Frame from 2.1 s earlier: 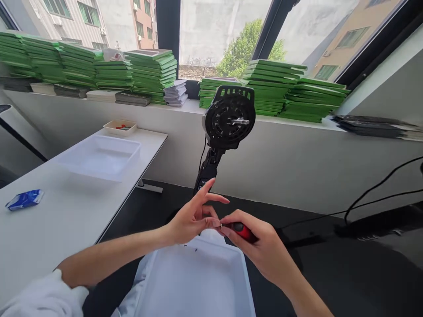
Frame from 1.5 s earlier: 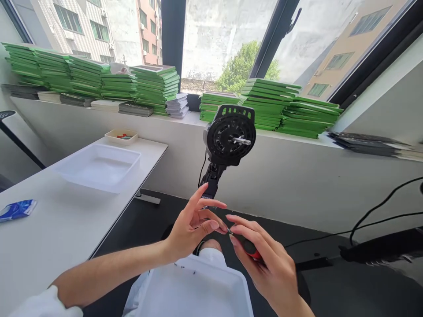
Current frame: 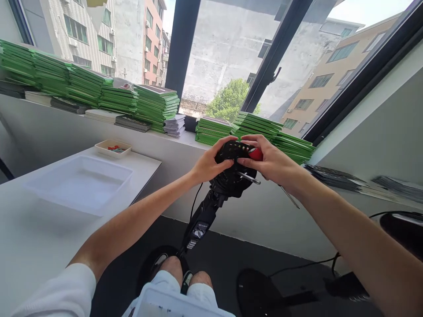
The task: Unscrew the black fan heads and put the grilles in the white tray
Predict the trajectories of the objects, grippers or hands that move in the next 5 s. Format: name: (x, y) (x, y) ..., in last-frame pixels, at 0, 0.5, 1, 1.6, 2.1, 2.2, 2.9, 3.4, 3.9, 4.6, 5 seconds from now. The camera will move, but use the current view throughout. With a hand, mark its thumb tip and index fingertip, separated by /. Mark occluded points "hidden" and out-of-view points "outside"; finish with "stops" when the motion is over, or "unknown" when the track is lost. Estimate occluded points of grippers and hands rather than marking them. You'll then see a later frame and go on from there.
red-handled screwdriver: (259, 157) (264, 161) (263, 167) (334, 142) (312, 143) (311, 144) (320, 151) (318, 161) (318, 165) (336, 164) (332, 165)
left hand: (235, 160)/(239, 139) (236, 162)/(242, 158) (239, 160)/(243, 157) (242, 158)/(242, 158) (243, 157)/(242, 157) (242, 158)/(242, 157) (243, 158)/(243, 157) (244, 158)/(244, 157) stops
right hand: (234, 157)/(240, 140) (234, 158)/(240, 143) (240, 154)/(243, 144) (382, 98)/(352, 139) (345, 107)/(324, 144) (345, 110)/(325, 147) (359, 114)/(327, 154) (351, 130)/(319, 173) (360, 137)/(322, 172) (388, 134)/(343, 171) (387, 135)/(343, 171)

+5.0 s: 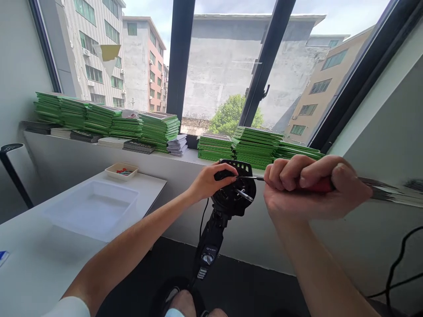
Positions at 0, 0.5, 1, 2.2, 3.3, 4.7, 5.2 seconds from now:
red-handled screwdriver: (294, 183) (270, 192) (270, 182) (256, 162) (262, 173) (260, 168) (253, 171)
left hand: (237, 177)/(237, 176) (228, 174)/(231, 174) (228, 178)/(233, 177) (223, 171)/(225, 168) (222, 172)/(230, 169) (220, 175)/(226, 170) (218, 178)/(223, 168)
right hand: (323, 157)/(305, 187) (262, 195)/(260, 190) (268, 181)/(280, 176) (251, 163)/(267, 147) (260, 172)/(283, 171) (246, 172)/(266, 151) (244, 181)/(256, 148)

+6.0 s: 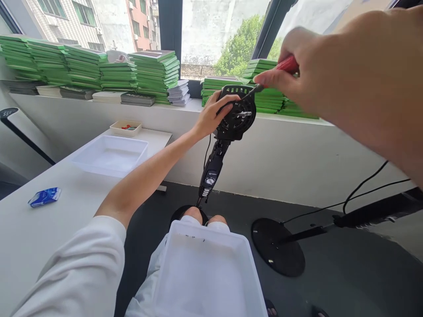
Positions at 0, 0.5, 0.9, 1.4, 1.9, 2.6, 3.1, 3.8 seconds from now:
red-handled screwdriver: (272, 76) (278, 79) (282, 79) (286, 84) (291, 83) (294, 80) (295, 82) (354, 188)
left hand: (234, 104)/(239, 100) (234, 104)/(241, 101) (234, 104)/(241, 101) (232, 88)/(232, 81) (235, 93)/(240, 88) (236, 92)/(241, 89) (235, 91)/(239, 88) (248, 92)/(246, 84)
right hand: (268, 54)/(290, 67) (271, 83)/(283, 72) (276, 77)/(295, 72) (278, 86)/(290, 73) (283, 83)/(303, 78) (287, 76)/(310, 71) (290, 77)/(307, 74) (349, 195)/(370, 183)

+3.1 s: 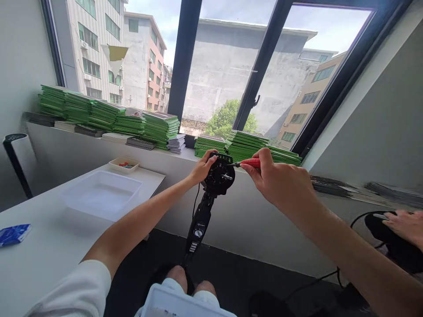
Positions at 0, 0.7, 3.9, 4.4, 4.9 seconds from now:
red-handled screwdriver: (247, 164) (290, 244) hidden hidden (262, 207)
left hand: (215, 156)/(218, 154) (223, 159)/(222, 152) (215, 175)/(216, 176) (213, 174)/(216, 173) (213, 174)/(212, 174)
right hand: (242, 162)/(254, 159) (287, 250)/(298, 242) unknown

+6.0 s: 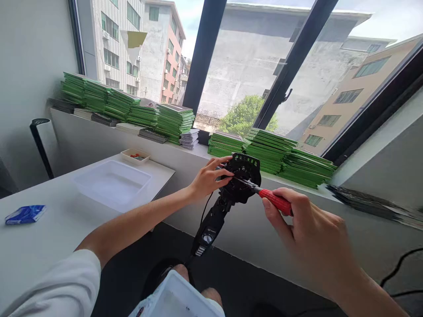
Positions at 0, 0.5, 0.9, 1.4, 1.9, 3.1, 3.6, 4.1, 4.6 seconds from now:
red-handled screwdriver: (268, 195) (261, 182) (263, 176) (258, 174) (259, 175) (261, 175) (265, 178) stops
left hand: (231, 176)/(233, 176) (230, 175)/(232, 174) (230, 175)/(232, 173) (228, 175)/(233, 174) (225, 177)/(232, 173) (224, 168)/(233, 161) (232, 169)/(233, 151) (229, 175)/(231, 150) (232, 184)/(235, 173)
right hand: (266, 199)/(271, 194) (257, 184)/(277, 190) (259, 170)/(277, 177) (255, 177)/(266, 171) (252, 175)/(259, 166) (252, 176)/(260, 166) (257, 171)/(279, 180) (257, 181)/(268, 173) (257, 183)/(266, 171)

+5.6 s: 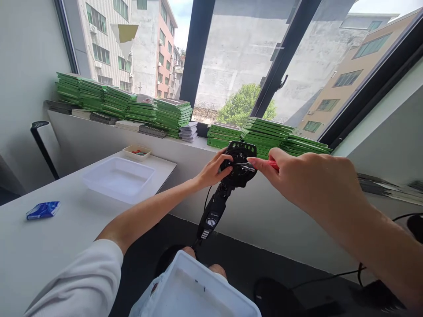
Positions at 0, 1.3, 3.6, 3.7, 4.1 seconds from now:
red-handled screwdriver: (262, 164) (261, 158) hidden (304, 264) (264, 185)
left hand: (232, 166)/(233, 160) (232, 166)/(231, 161) (209, 184)/(206, 170) (218, 167)/(214, 151) (230, 160)/(231, 146)

